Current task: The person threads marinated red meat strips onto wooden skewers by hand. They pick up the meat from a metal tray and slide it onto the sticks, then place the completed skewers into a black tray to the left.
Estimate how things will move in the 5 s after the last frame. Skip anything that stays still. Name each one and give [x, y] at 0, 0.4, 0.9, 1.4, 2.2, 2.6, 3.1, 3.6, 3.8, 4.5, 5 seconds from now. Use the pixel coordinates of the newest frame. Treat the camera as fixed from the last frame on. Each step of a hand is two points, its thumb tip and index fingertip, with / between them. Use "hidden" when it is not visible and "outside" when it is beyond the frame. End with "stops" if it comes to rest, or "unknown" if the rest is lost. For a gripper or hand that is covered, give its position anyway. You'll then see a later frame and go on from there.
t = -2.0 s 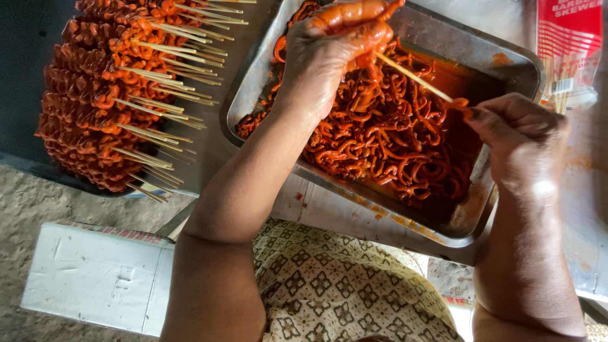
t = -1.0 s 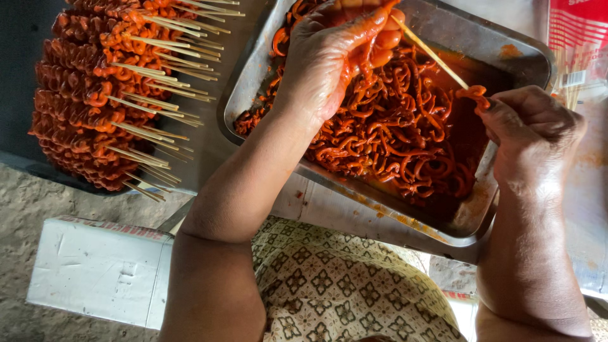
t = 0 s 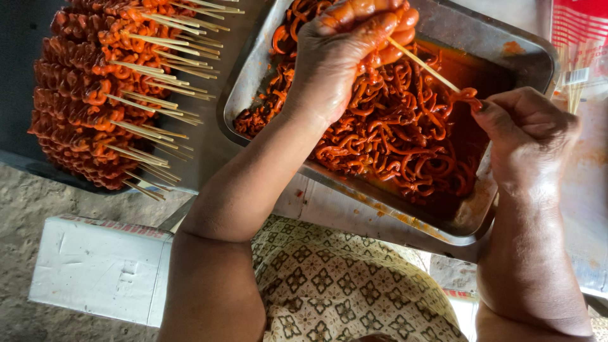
wooden skewer with red meat: [441, 78] [451, 68] [452, 70] [459, 61] [458, 64] [456, 64] [465, 60] [472, 61] [473, 62] [467, 71] [472, 69]
red marinated meat strip: [393, 21] [411, 6] [421, 23] [412, 33] [412, 31] [408, 33] [419, 31] [429, 31] [430, 32] [412, 43] [406, 32]
left hand: [387, 12]/[395, 1] [384, 15]/[394, 4] [397, 29]/[404, 12] [403, 38]/[409, 39] [401, 44]/[410, 38] [397, 45]/[409, 45] [399, 132]/[380, 117] [410, 59]/[424, 46] [404, 53]/[424, 50] [385, 29]/[397, 23] [384, 27]/[391, 16]
right hand: [488, 104]/[488, 104] [490, 100]/[490, 107] [485, 100]/[487, 107] [499, 93]/[506, 106] [505, 96]/[512, 111] [500, 97]/[509, 109] [499, 96]/[494, 111] [503, 99]/[504, 104] [505, 101]/[506, 106] [513, 97]/[523, 101] [517, 101]/[527, 105]

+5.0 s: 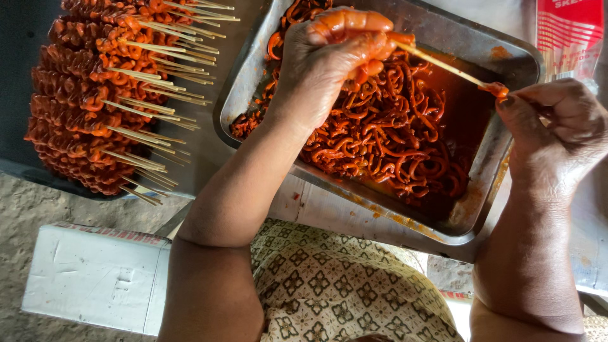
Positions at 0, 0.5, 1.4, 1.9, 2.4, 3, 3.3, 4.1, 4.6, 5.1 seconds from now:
wooden skewer with red meat: [463, 75] [482, 62] [496, 75] [502, 83] hidden hidden hidden [515, 71] [515, 66] [492, 64]
red marinated meat strip: hidden hidden hidden hidden hidden [440, 113] [429, 92] [404, 59] [389, 53] [372, 42]
left hand: [376, 36]/[382, 25] [372, 43]/[388, 18] [383, 81]/[381, 87] [372, 92]/[370, 92] unknown
right hand: [506, 106]/[516, 110] [512, 102]/[524, 105] [511, 100]/[516, 101] [516, 98]/[511, 96] [542, 101]/[543, 121] [551, 96]/[549, 125] [554, 98]/[547, 124] [536, 99]/[539, 105] [533, 99]/[538, 103] [516, 103]/[518, 107]

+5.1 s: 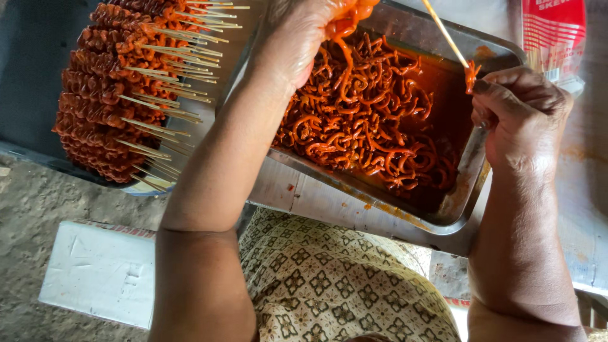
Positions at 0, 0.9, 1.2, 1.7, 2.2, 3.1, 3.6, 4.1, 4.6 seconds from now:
wooden skewer with red meat: [458, 54] [429, 59] [430, 60] [431, 61] [432, 59] [451, 50] [445, 56] [442, 60] [454, 47]
red marinated meat strip: [342, 34] outside outside outside outside [398, 8] [392, 13] [393, 13] [405, 11]
left hand: outside/[360, 6] outside outside outside outside [369, 11]/[376, 2] [362, 5]/outside [369, 10]/[380, 1] [383, 31]/[392, 31]
right hand: [483, 89]/[484, 92] [461, 90]/[462, 87] [458, 87]/[458, 87] [462, 88]/[463, 88] [461, 87]/[463, 88] [479, 83]/[486, 82] [478, 79]/[488, 72] [469, 89]/[479, 82] [480, 79]/[487, 83]

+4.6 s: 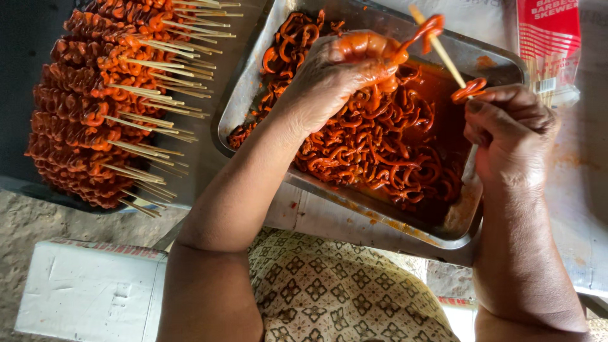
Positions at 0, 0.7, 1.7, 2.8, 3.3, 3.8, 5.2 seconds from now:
wooden skewer with red meat: [453, 71] [455, 78] [450, 83] [437, 89] [452, 75] [461, 74] [445, 84]
red marinated meat strip: [412, 41] [404, 46] [392, 49] [405, 47] [415, 42] [415, 41] [401, 58]
left hand: [390, 59]/[398, 58] [376, 37]/[383, 28] [376, 39]/[376, 42] [391, 47]/[400, 36] [388, 58]/[397, 62] [381, 35]/[390, 29] [373, 28]/[388, 34]
right hand: [478, 104]/[485, 109] [482, 107]/[490, 106] [481, 104]/[483, 102] [460, 113]/[458, 115] [476, 107]/[476, 110] [484, 105]/[485, 103] [471, 111]/[480, 111]

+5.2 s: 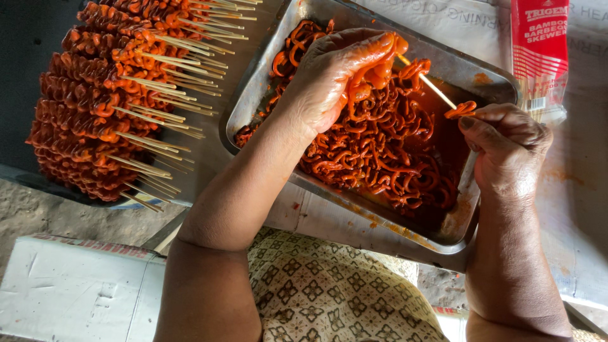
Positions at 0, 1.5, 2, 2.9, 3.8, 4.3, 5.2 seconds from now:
wooden skewer with red meat: [444, 98] [437, 102] [441, 98] [432, 99] [448, 95] [456, 96] [453, 101]
red marinated meat strip: [409, 70] [408, 71] [412, 68] [413, 61] [421, 76] [426, 77] [420, 84]
left hand: [384, 40]/[397, 47] [391, 49]/[403, 53] [390, 51]/[399, 38] [395, 66]/[402, 62] [393, 72]/[398, 59] [399, 83]/[402, 88] [387, 71]/[394, 53]
right hand: [467, 124]/[475, 125] [467, 125]/[464, 129] [468, 122]/[468, 126] [456, 125]/[455, 125] [473, 123]/[478, 123] [481, 119]/[489, 122] [482, 117]/[492, 120]

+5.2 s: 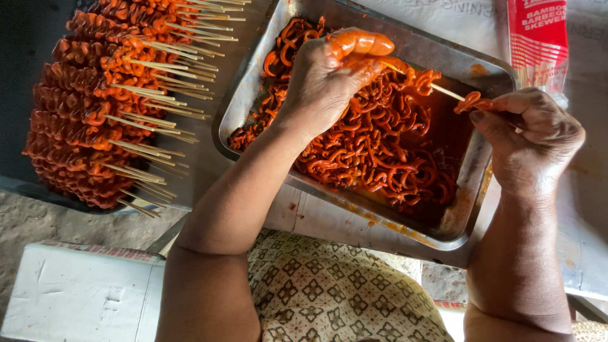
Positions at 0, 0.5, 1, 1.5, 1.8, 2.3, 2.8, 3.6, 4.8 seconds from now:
wooden skewer with red meat: [449, 93] [450, 93] [453, 95] [432, 91] [447, 87] [448, 97] [452, 93] [440, 91] [430, 92]
red marinated meat strip: [414, 78] [417, 80] [417, 78] [408, 67] [419, 61] [413, 83] [417, 76] [408, 72] [400, 67]
left hand: [380, 66]/[385, 47] [376, 60]/[383, 46] [375, 57]/[380, 44] [385, 60]/[388, 48] [385, 70]/[392, 63] [377, 59]/[385, 53] [376, 59]/[383, 44] [381, 65]/[387, 66] [382, 66]/[385, 61]
right hand: [480, 108]/[490, 111] [481, 113]/[491, 114] [482, 108]/[494, 111] [454, 117]/[462, 110] [471, 114]/[476, 110] [478, 112]/[485, 111] [482, 106]/[485, 110] [470, 110]/[478, 106] [454, 115]/[460, 110]

